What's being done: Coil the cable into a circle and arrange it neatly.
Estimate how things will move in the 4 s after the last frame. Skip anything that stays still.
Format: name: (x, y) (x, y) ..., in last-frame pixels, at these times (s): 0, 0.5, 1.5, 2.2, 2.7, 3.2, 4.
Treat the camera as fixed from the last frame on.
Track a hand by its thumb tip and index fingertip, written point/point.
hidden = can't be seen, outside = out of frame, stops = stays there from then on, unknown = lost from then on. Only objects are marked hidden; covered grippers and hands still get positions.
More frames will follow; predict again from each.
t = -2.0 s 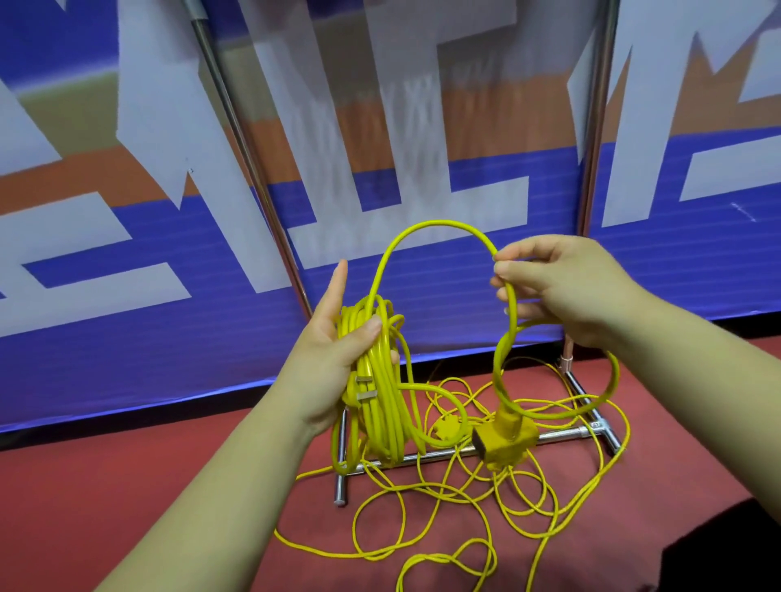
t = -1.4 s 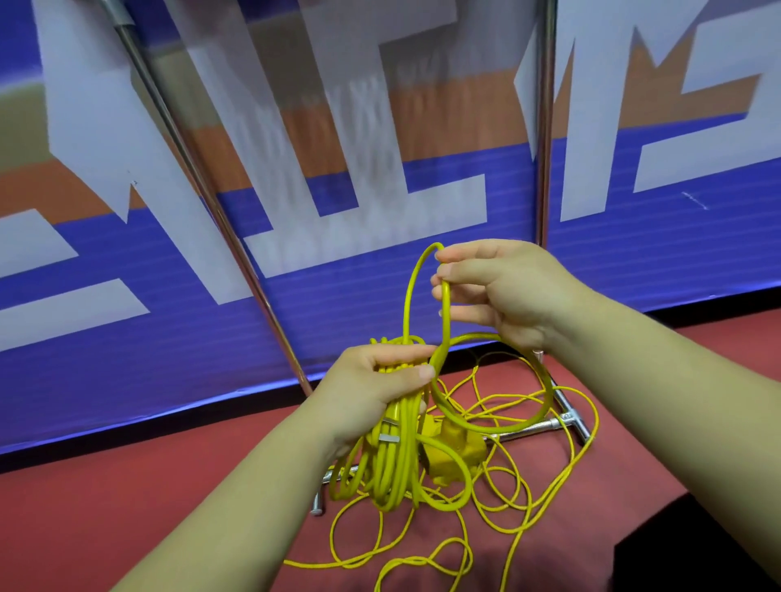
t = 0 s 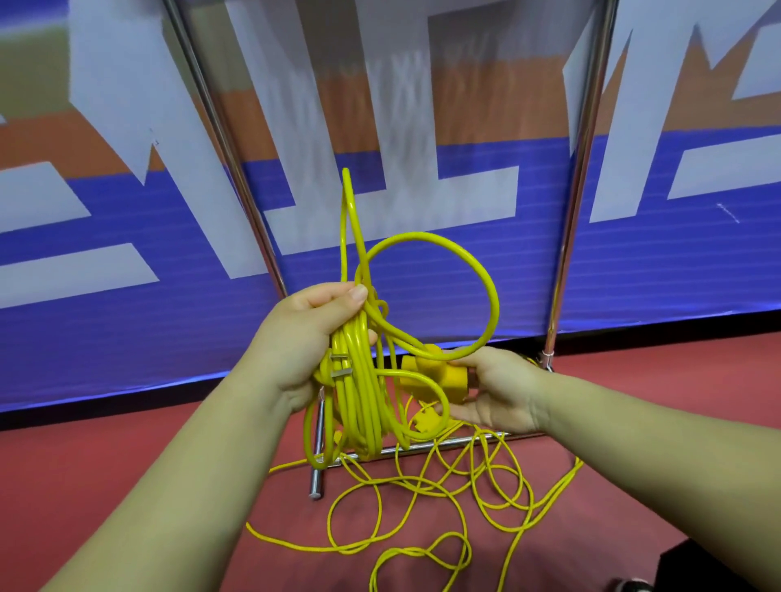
thick yellow extension cable: (360, 378) (352, 384) (374, 385) (373, 382) (376, 389) (395, 404) (386, 364)
left hand: (366, 292)/(377, 299) (350, 297)/(358, 304) (371, 300)/(382, 304) (378, 291)/(381, 292) (397, 310)/(395, 307) (429, 344)/(423, 329) (376, 305)/(378, 267)
right hand: (437, 359)/(421, 363) (471, 284)/(458, 268) (487, 273)/(485, 241) (459, 307)/(489, 268) (457, 299)/(472, 270) (463, 281)/(471, 254) (516, 284)/(520, 283)

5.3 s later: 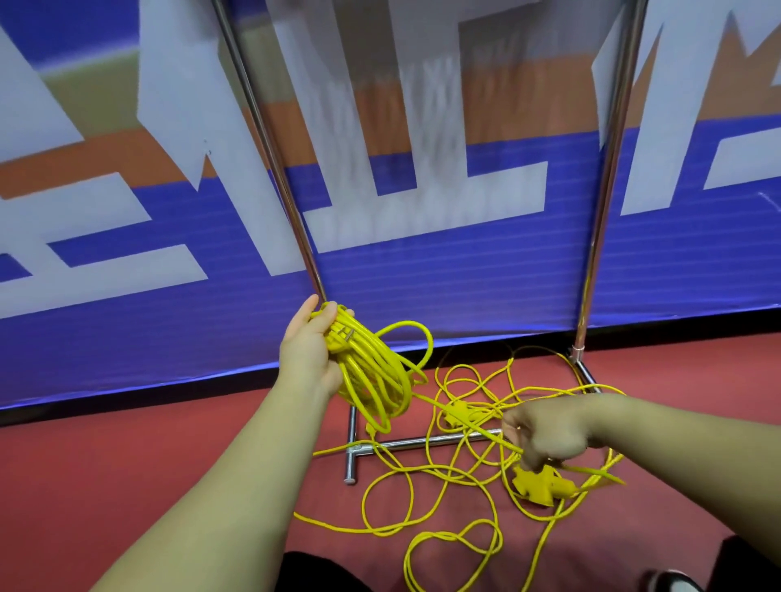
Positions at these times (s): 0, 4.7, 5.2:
thick yellow extension cable: (371, 369) (460, 349) (485, 374)
left hand: (338, 308)/(321, 296) (380, 316)/(363, 221) (427, 317)/(390, 220)
right hand: (531, 470)/(520, 448) (478, 285)/(452, 205) (485, 299)/(457, 225)

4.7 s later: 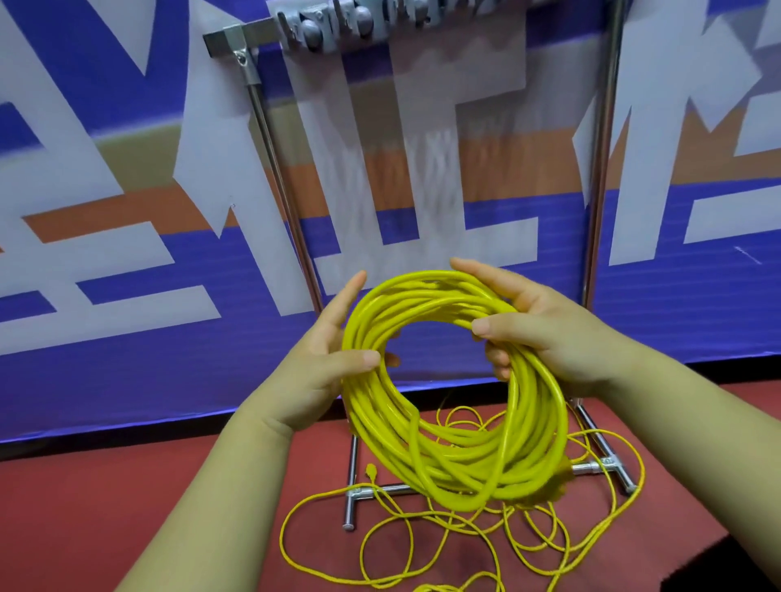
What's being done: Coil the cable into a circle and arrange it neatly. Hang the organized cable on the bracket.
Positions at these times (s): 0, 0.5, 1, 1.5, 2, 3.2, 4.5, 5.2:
thick yellow extension cable: (454, 391) (481, 412) (461, 353) (437, 316) (414, 279) (303, 21) (317, 30) (307, 20)
left hand: (384, 360)/(370, 275) (426, 361)/(394, 275) (389, 314)/(389, 251) (353, 291)/(338, 237) (350, 283)/(326, 229) (260, 14)/outside (315, 65)/outside (300, 43)/outside
right hand: (470, 334)/(447, 265) (476, 346)/(452, 280) (495, 346)/(472, 258) (498, 322)/(469, 242) (478, 268)/(470, 192) outside (344, 51)/outside (328, 32)/outside

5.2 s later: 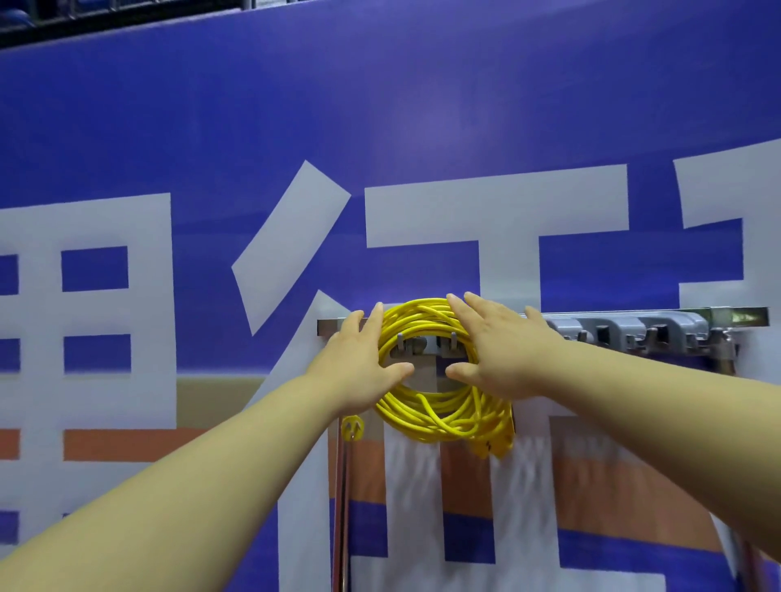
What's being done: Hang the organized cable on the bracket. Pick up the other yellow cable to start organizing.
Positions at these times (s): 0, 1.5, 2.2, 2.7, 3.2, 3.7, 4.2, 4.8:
thick yellow extension cable: (437, 372) hidden hidden hidden (453, 461) stops
left hand: (412, 363)/(380, 299) outside outside outside outside outside outside outside
right hand: (444, 363)/(449, 289) outside outside outside outside outside outside outside

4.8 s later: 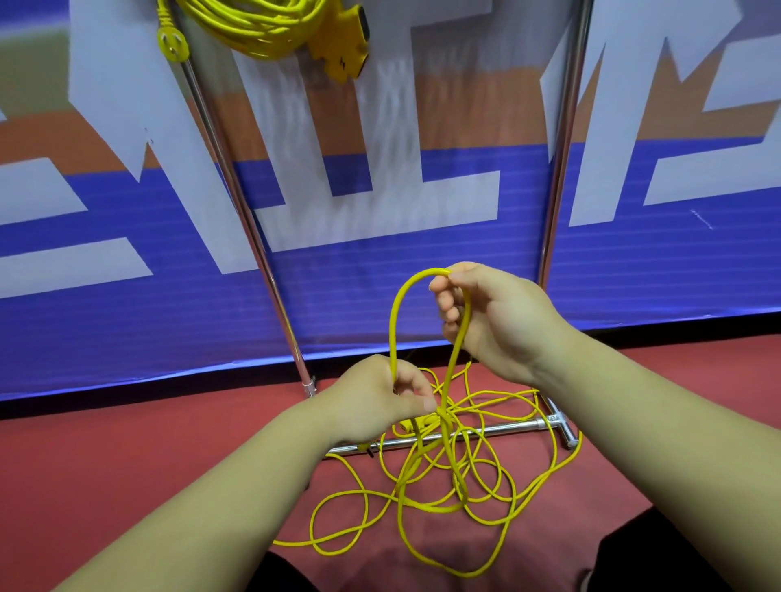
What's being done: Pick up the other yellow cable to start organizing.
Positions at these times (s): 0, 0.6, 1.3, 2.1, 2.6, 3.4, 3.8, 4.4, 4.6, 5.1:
thin yellow extension cable: (442, 446) (431, 433) (434, 445) (435, 438) (434, 449) (434, 444) (434, 447) (439, 435) stops
left hand: (434, 403)/(430, 404) (379, 326)/(384, 337) (396, 362)/(391, 348) (368, 363)/(387, 367) (385, 341)/(398, 362) (383, 345)/(393, 370) (388, 349)/(395, 368) (394, 339)/(414, 344) (387, 333)/(406, 335) (353, 325)/(372, 339)
right hand: (448, 278)/(430, 292) (405, 379)/(416, 357) (421, 354)/(414, 358) (466, 284)/(460, 292) (423, 329)/(420, 333) (449, 287)/(440, 288) (432, 361)/(439, 353) (476, 265)/(474, 273) (481, 277)/(480, 282) (491, 261)/(477, 273)

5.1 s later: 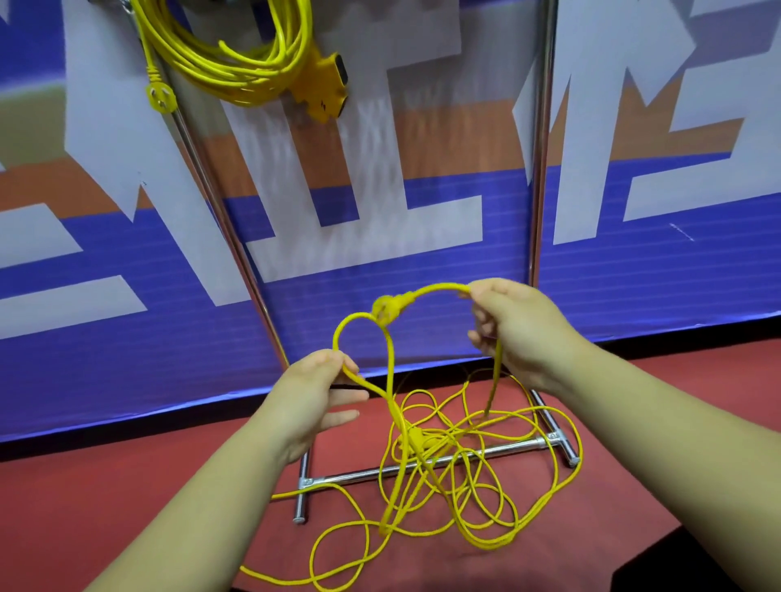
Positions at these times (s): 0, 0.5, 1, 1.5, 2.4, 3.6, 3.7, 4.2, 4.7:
thin yellow extension cable: (433, 458) (435, 469) (438, 473) (430, 482) (431, 480) (428, 480) (428, 480) (422, 483) (416, 480)
left hand: (340, 354)/(359, 368) (342, 354)/(359, 365) (339, 388)/(356, 371) (323, 408)/(323, 420) (324, 390)/(333, 347) (357, 395)/(353, 400) (346, 386)/(351, 379) (320, 378)/(333, 374) (335, 335)/(361, 383)
right hand: (470, 287)/(456, 299) (477, 339)/(467, 335) (470, 352)/(464, 346) (465, 360)/(461, 354) (467, 330)/(466, 325) (452, 353)/(447, 348) (450, 356)/(444, 350) (439, 352)/(438, 333) (412, 372)/(404, 354)

